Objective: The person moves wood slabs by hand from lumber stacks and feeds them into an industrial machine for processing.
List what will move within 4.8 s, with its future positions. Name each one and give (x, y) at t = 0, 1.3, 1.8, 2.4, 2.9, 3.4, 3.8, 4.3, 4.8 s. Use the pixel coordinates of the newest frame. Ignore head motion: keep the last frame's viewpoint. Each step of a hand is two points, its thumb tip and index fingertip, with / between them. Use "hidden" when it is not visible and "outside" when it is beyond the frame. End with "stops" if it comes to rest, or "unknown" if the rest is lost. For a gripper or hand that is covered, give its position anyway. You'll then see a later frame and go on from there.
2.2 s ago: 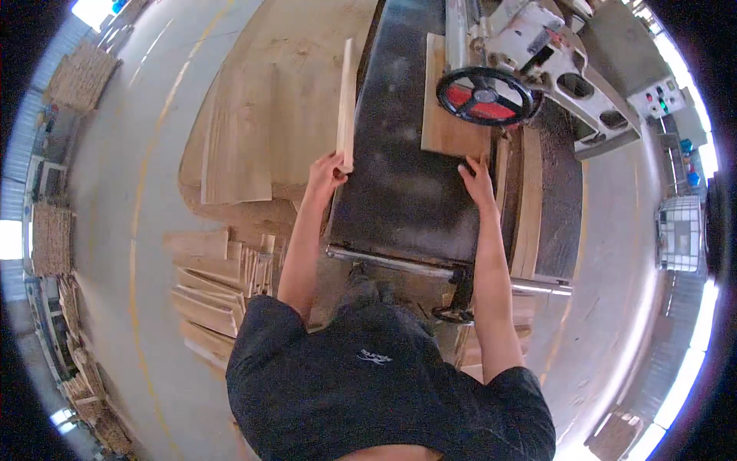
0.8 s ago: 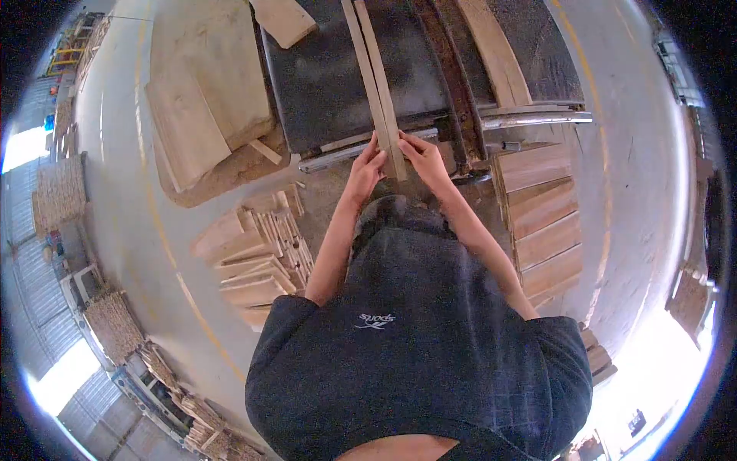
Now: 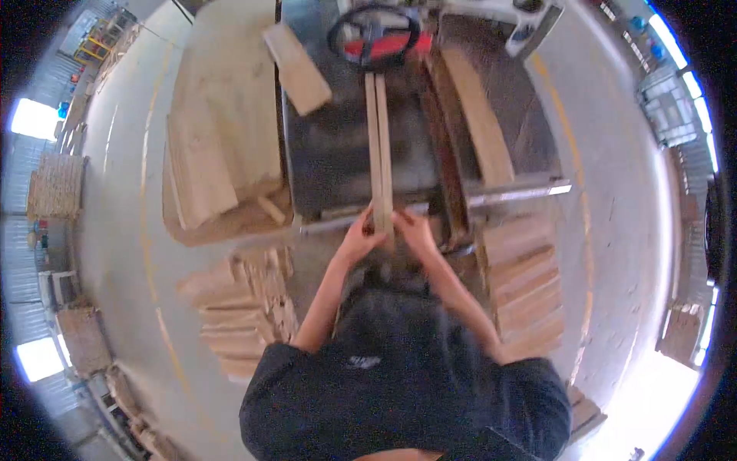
narrow wood strip: (373, 152) (384, 152) (412, 121) (391, 71) (399, 68) hidden hidden hidden hidden
long narrow wood plank: (386, 152) (441, 149) (447, 165) stops
medium wood plank: (297, 69) (297, 69) (297, 69) (297, 69) (322, 92) (379, 162) (379, 179) (398, 172) (394, 138)
left hand: (386, 234)/(374, 202) (395, 199)/(383, 174) (419, 164)/(411, 140) (372, 85)/(370, 79) (336, 109)/(316, 103) (385, 200)/(360, 189) (378, 221)/(391, 220) (411, 216)/(397, 192) (416, 172)/(394, 148)
right hand: (393, 215)/(394, 213) (452, 216)/(465, 204) (412, 199)/(423, 178) (373, 128)/(403, 102) (381, 95)/(392, 82) (412, 231)/(411, 223) (423, 250)/(414, 238) (413, 238)/(410, 232) (419, 203)/(430, 188)

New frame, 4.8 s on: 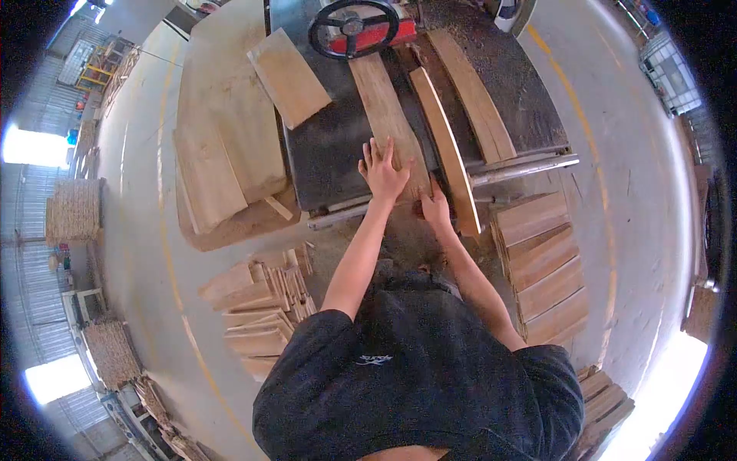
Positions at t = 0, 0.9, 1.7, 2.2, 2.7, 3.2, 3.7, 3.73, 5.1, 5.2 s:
medium wood plank: (389, 127) (372, 70) hidden hidden hidden hidden hidden hidden hidden hidden
wide wood board: (289, 78) (283, 69) (385, 142) (380, 97) (358, 72) (363, 59) hidden hidden hidden hidden
large pale wood slab: (212, 173) (212, 173) (212, 173) (212, 173) (212, 173) (211, 169) (238, 168) (239, 165) (390, 133) (390, 134)
left hand: (412, 158)/(388, 136) (294, 94)/(277, 91) (388, 191)/(372, 180) (388, 126)/(371, 119) (264, 141)/(236, 140) (215, 183)/(188, 196) (238, 201)/(224, 211) (240, 200)/(226, 208) (398, 219)/(359, 176) (398, 219)/(359, 176)
right hand: (420, 188)/(431, 172) (398, 146)/(399, 139) (406, 234)/(408, 210) (396, 175)/(411, 149) (377, 121)/(393, 94) (387, 126)/(391, 107) (397, 165)/(402, 142) (396, 165)/(402, 141) (416, 232)/(423, 201) (415, 234)/(424, 202)

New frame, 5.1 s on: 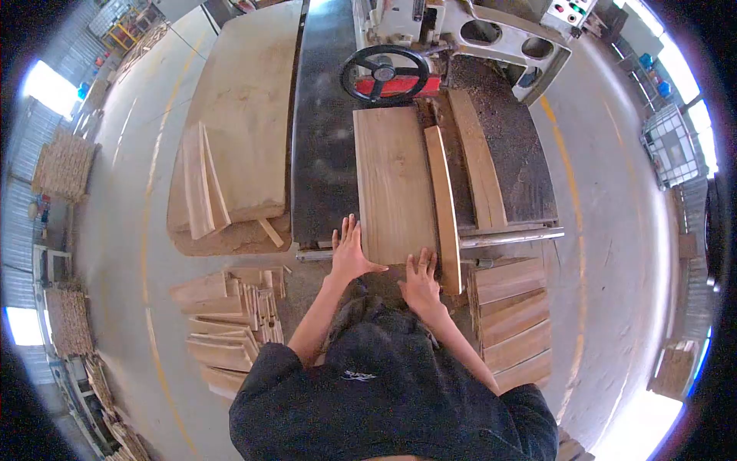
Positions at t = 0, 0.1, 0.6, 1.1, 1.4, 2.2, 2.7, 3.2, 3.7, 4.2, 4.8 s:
large pale wood slab: (394, 184) (394, 185) (395, 182) (388, 171) (381, 126) (372, 106) hidden hidden hidden hidden hidden
pale wood plank: hidden hidden outside outside outside (293, 138) (381, 204) (410, 168) (383, 131) (367, 116) (392, 112)
brown wood plank: hidden hidden hidden hidden hidden hidden hidden outside outside (286, 64) (304, 112)
left hand: (386, 269)/(357, 221) (386, 269)/(357, 221) (386, 270)/(356, 220) (383, 255)/(354, 207) (380, 200)/(351, 156) (292, 183)/(323, 182) (382, 278)/(380, 238) (411, 241)/(417, 205) (391, 171)/(396, 148) (316, 97)/(298, 81) (319, 165)/(323, 157)
right hand: (401, 283)/(413, 256) (399, 285)/(413, 256) (392, 294)/(398, 257) (395, 277)/(407, 244) (391, 212)/(402, 184) (379, 196)/(391, 176) (392, 285)/(394, 264) (401, 265)/(417, 236) (382, 209)/(411, 188) (390, 207)/(407, 189) (389, 159)/(404, 139)

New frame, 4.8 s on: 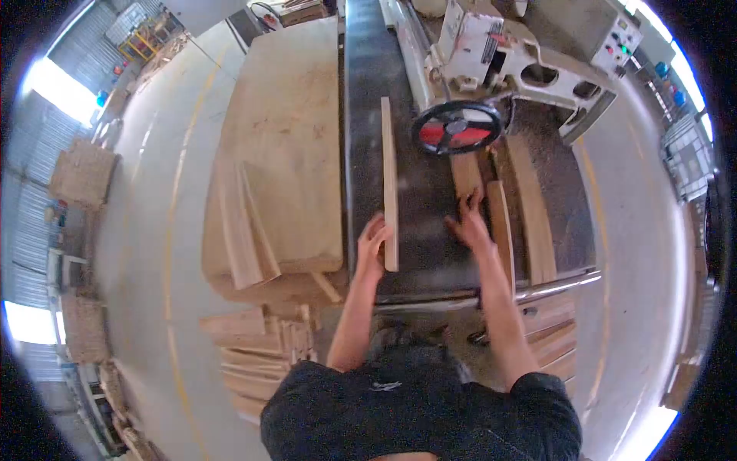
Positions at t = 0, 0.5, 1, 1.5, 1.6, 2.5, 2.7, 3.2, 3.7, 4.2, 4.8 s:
brown wood plank: (389, 184) (424, 287) (491, 260) (471, 210) (466, 192) (460, 156) hidden hidden hidden hidden hidden
wide pale wood board: hidden hidden hidden (386, 58) (386, 58) (381, 159) (419, 234) (536, 309) (533, 300) (520, 305) (516, 306)
left hand: (387, 226)/(387, 214) (405, 311)/(396, 298) (475, 289)/(470, 277) (476, 232)/(470, 222) (473, 216)/(467, 206) (416, 222)/(397, 199) (419, 294)/(417, 270) (442, 328)/(443, 302) (448, 318)/(449, 285) stops
right hand: (451, 214)/(466, 193) (453, 298)/(456, 279) (456, 339)/(465, 315) (452, 285)/(471, 258) (450, 268)/(469, 242) (426, 188)/(434, 167) (418, 252)/(425, 231) (452, 331)/(462, 311) (452, 335)/(464, 305) (448, 341)/(464, 304) (457, 340)/(471, 313)

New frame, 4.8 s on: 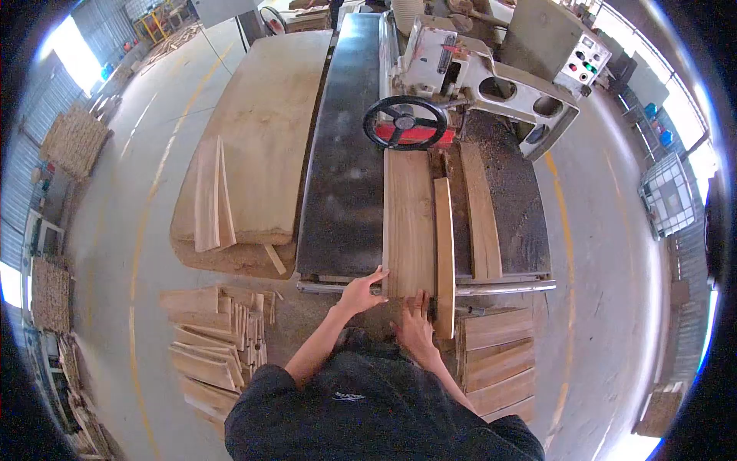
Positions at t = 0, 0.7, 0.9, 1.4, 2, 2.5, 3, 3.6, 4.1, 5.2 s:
wide pale wood board: (410, 225) (453, 224) (459, 230) (398, 174) (340, 155) hidden hidden hidden hidden hidden
reddish wood plank: (226, 194) (226, 194) (226, 194) (226, 194) (226, 194) (266, 211) (401, 224) (414, 195) (416, 173) hidden
narrow brown wood strip: hidden hidden hidden hidden hidden hidden (365, 72) (365, 72) (309, 133) (410, 241)
left hand: (386, 301)/(387, 269) (384, 301)/(387, 269) (386, 302)/(389, 270) (384, 258)/(389, 231) (236, 199)/(226, 200) (287, 253)/(266, 242) (398, 282)/(401, 267) (419, 211)/(416, 199) (318, 180)/(305, 163) (406, 294)/(390, 270)
right hand: (394, 325)/(408, 297) (386, 332)/(409, 299) (382, 332)/(409, 301) (385, 278)/(407, 259) (386, 206)/(406, 185) (387, 237)/(401, 220) (389, 312)/(401, 290) (389, 258)/(412, 238) (391, 207)/(413, 189) (389, 329)/(397, 312)

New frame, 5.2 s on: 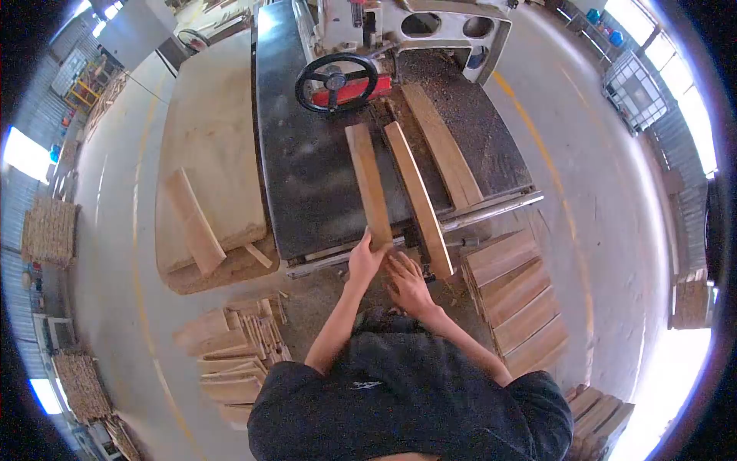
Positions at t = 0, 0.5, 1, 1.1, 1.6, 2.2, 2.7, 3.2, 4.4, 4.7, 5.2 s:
narrow brown wood strip: (370, 187) (392, 166) (371, 139) (369, 134) (365, 123) (376, 131) (376, 133) (374, 135) (348, 106) hidden hidden
pale wood plank: hidden hidden hidden hidden hidden hidden hidden hidden (269, 85) (290, 126) (365, 181)
left hand: (391, 245)/(368, 227) (400, 212)/(392, 206) (383, 167)/(375, 164) (382, 162)/(374, 160) (381, 155)/(372, 156) (379, 157)/(374, 153) (380, 156)/(373, 148) (377, 157)/(371, 149) (294, 120)/(277, 109) (321, 176)/(302, 156) (380, 257)/(377, 232)
right hand: (386, 285)/(388, 265) (391, 264)/(404, 239) (374, 220)/(385, 198) (366, 216)/(377, 194) (360, 221)/(368, 199) (368, 215)/(383, 196) (370, 219)/(388, 189) (370, 214)/(384, 197) (346, 141)/(358, 127) (355, 186)/(360, 167) (386, 278)/(384, 253)

